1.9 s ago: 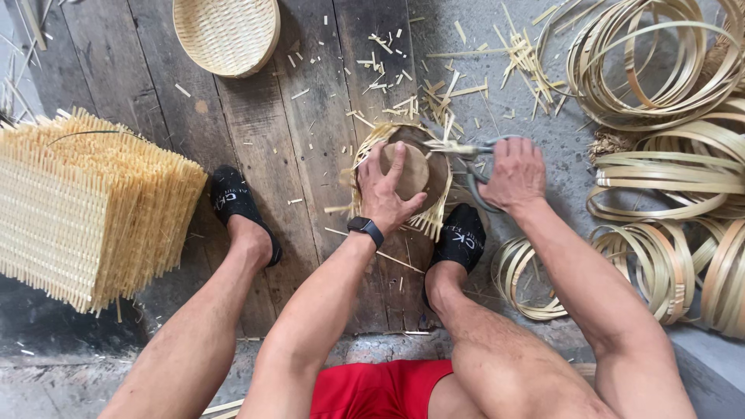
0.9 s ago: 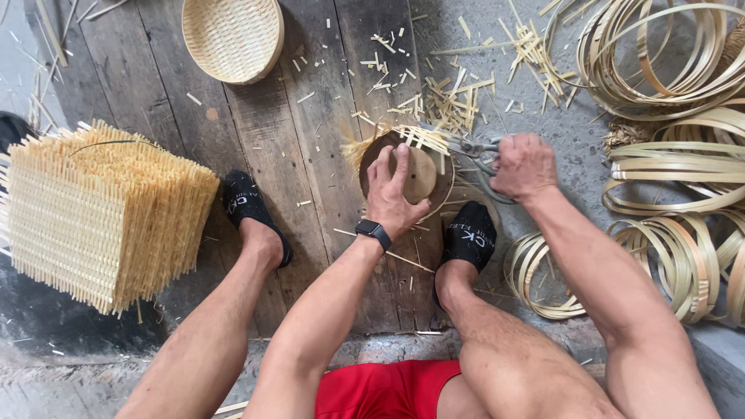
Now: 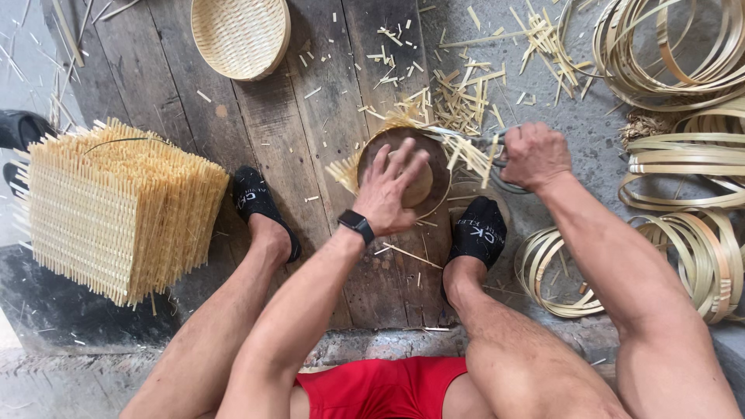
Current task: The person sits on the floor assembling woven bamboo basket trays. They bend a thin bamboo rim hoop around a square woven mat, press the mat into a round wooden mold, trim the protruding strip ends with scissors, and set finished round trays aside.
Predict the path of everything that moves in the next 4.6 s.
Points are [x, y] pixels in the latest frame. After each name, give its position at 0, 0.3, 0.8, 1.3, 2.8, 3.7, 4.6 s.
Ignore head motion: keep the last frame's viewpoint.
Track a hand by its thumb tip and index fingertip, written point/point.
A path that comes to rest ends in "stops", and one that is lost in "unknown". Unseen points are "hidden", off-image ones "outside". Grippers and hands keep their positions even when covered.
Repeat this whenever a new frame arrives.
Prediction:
large metal scissors: [487, 147] [468, 142] [467, 144] [473, 148] [473, 144] [468, 137] [513, 106]
round wooden mold: [404, 173] [409, 175] [406, 178] [408, 177] [401, 177] [400, 181] [404, 192]
left hand: [411, 212]/[415, 146] [429, 203]/[421, 146] [413, 216]/[433, 162] [427, 205]/[418, 148] [417, 207]/[407, 148] [392, 219]/[421, 168] [416, 145]/[409, 136]
right hand: [509, 147]/[518, 148] [498, 149]/[503, 140] [489, 166]/[503, 140] [498, 176]/[513, 149] [500, 147]/[511, 140] [499, 144]/[512, 148] [444, 180]/[449, 177]

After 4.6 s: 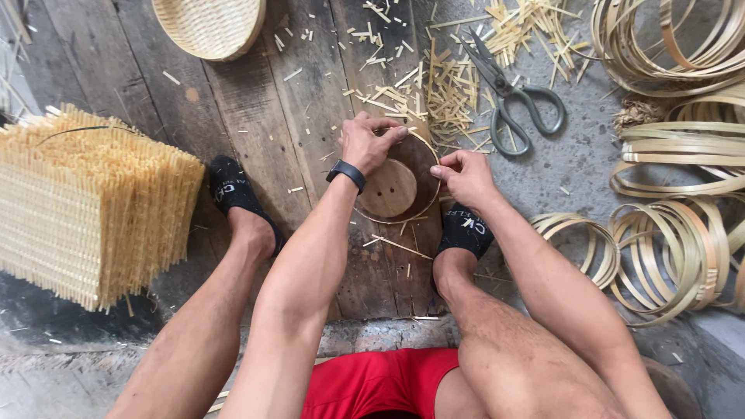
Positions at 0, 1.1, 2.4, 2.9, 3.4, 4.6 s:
round wooden mold: [392, 182] [392, 182] [423, 160] [450, 196] [445, 197] [460, 190]
round woven bamboo tray: [392, 175] [390, 178] [390, 153] [342, 147] [343, 147] [258, 25]
left hand: [403, 132]/[395, 122] [351, 167]/[345, 162] [363, 167]/[369, 145] [280, 130]/[290, 126] [297, 149]/[291, 137] [270, 88]/[284, 78]
right hand: [432, 168]/[438, 165] [432, 176]/[437, 170] [427, 181]/[414, 158] [484, 205]/[457, 177] [469, 210]/[452, 170] [496, 197]/[468, 180]

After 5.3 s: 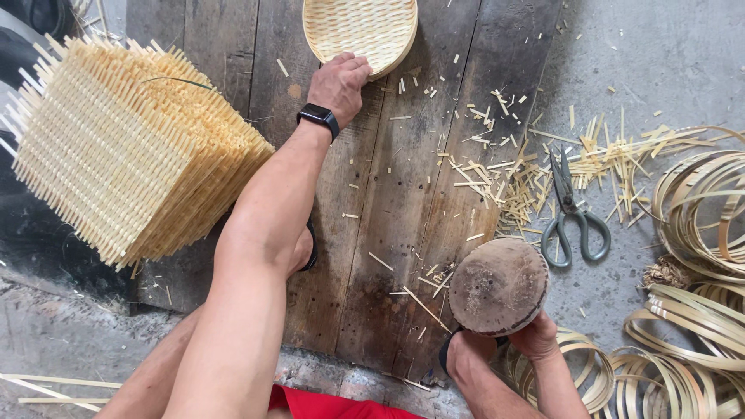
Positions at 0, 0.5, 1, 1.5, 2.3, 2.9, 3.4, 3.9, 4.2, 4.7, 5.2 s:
round wooden mold: [498, 286] [469, 236] [447, 206] [447, 206] hidden hidden hidden hidden hidden hidden hidden
square woven bamboo mat: [102, 157] [102, 157] [102, 157] [259, 186] [451, 221] stops
thin bamboo rim hoop: hidden hidden hidden hidden hidden hidden [733, 276] outside outside [530, 383] [476, 298]
left hand: [358, 73]/[369, 65] [432, 207]/[431, 196] [207, 174]/[155, 89] outside [399, 211]/[388, 196] [354, 193]/[332, 175] [452, 240]/[454, 223] [541, 333]/[574, 314] [511, 308]/[534, 360] [473, 254]/[493, 281] [420, 208]/[405, 240]
right hand: [541, 306]/[507, 279] [525, 237]/[486, 221] [491, 248]/[484, 244] [492, 247]/[487, 241] [484, 240]/[492, 231] outside outside [613, 412]/[656, 398] [522, 396]/[525, 385] [548, 311]/[537, 292] [576, 264]/[536, 275]

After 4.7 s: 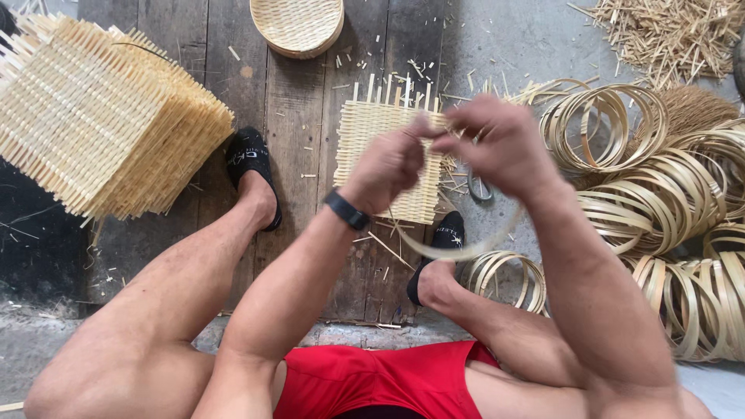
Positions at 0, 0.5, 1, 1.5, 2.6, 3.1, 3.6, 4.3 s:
square woven bamboo mat: [387, 157] [387, 157] [387, 157] [387, 157] [387, 157] [387, 157] [387, 157] [407, 141]
thin bamboo rim hoop: [458, 198] [415, 166] [395, 132] [394, 141] [387, 167] [389, 166] [389, 168] [399, 161]
left hand: [403, 108]/[421, 138] [364, 101]/[356, 124] [322, 89]/[323, 112] [331, 114]/[342, 125] [345, 155]/[340, 153] [348, 156]/[343, 155] [347, 159]/[343, 157] [393, 125]/[392, 125]
right hand: [454, 129]/[447, 125] [472, 122]/[451, 141] [476, 130]/[464, 172] [453, 144]/[448, 141] [428, 164]/[432, 163] [430, 163]/[435, 159] [428, 167]/[433, 163] [372, 199]/[369, 168]

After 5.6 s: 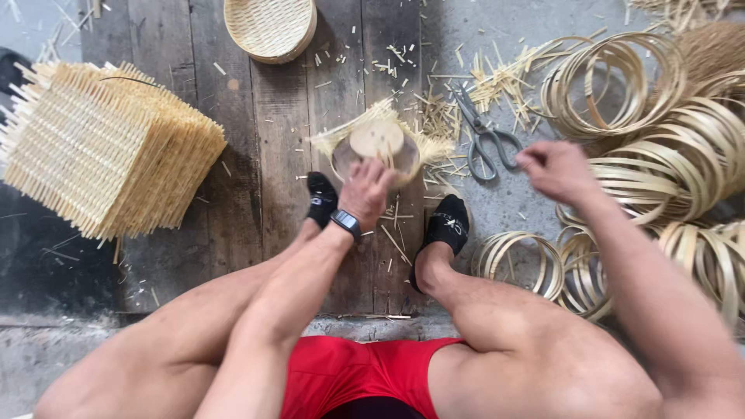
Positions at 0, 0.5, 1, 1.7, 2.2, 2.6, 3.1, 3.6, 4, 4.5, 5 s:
large metal scissors: [480, 129] [480, 129] [480, 129] [480, 129] [480, 135] [489, 179] [456, 181] [461, 180] [458, 161] [454, 154] [450, 154]
round wooden mold: [376, 148] [385, 163] [397, 170] [396, 170] [389, 163] [388, 168] [397, 153] [401, 156] [402, 158] [402, 161] [401, 165]
square woven bamboo mat: [378, 130] [389, 153] [394, 159] [392, 158] [390, 143] [392, 151] [399, 138] [402, 142] [402, 146] [401, 149] [401, 153]
left hand: [378, 182]/[394, 174] [412, 183]/[385, 135] [427, 182]/[400, 145] [429, 183]/[391, 139] [416, 190]/[415, 140] [412, 185]/[385, 149] [425, 170]/[395, 128] [426, 180]/[401, 132] [422, 185]/[408, 136] [417, 190]/[410, 139] [406, 200]/[416, 148]
right hand: [517, 159]/[518, 157] [437, 178]/[431, 175] [425, 179]/[437, 182] [423, 173]/[427, 171] [485, 175]/[508, 148] [476, 207]/[495, 199] [453, 194]/[472, 198] [462, 196]/[471, 198] [467, 180]/[488, 172] [477, 168]/[483, 160] [477, 161]/[479, 157]

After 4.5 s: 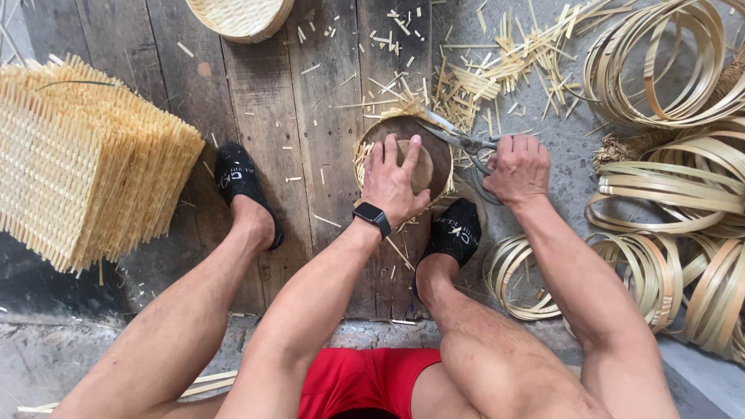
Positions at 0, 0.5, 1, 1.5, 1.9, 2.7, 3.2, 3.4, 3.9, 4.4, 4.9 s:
large metal scissors: [469, 144] [465, 144] [465, 143] [463, 145] [464, 146] [472, 148] [462, 140] [457, 136] [452, 140] [455, 140] [457, 135]
round wooden mold: [406, 159] [405, 165] [403, 166] [401, 171] [394, 164] [391, 166] [387, 162] [391, 161] [392, 163] stops
square woven bamboo mat: [403, 158] [401, 163] [400, 165] [398, 168] [392, 161] [391, 163] [386, 160] [391, 159] [391, 162] [393, 167] [394, 167]
thin bamboo rim hoop: [404, 159] [402, 165] [401, 166] [399, 170] [394, 164] [391, 166] [387, 162] [391, 161] [392, 163] stops
left hand: [424, 192]/[416, 134] [410, 204]/[423, 145] [413, 203]/[411, 142] [405, 206]/[426, 159] [418, 187]/[383, 142] [393, 202]/[409, 158] [412, 187]/[369, 137] [414, 182]/[376, 133] [417, 187]/[399, 133] [401, 201]/[413, 142] [414, 200]/[414, 145]
right hand: [497, 160]/[504, 152] [496, 151]/[500, 147] [495, 151]/[501, 149] [494, 151]/[503, 151] [475, 171]/[502, 147] [492, 151]/[504, 145] [490, 150]/[497, 142] [467, 165]/[492, 135] [464, 160]/[491, 131] [482, 136]/[488, 135] [492, 145]/[493, 139]

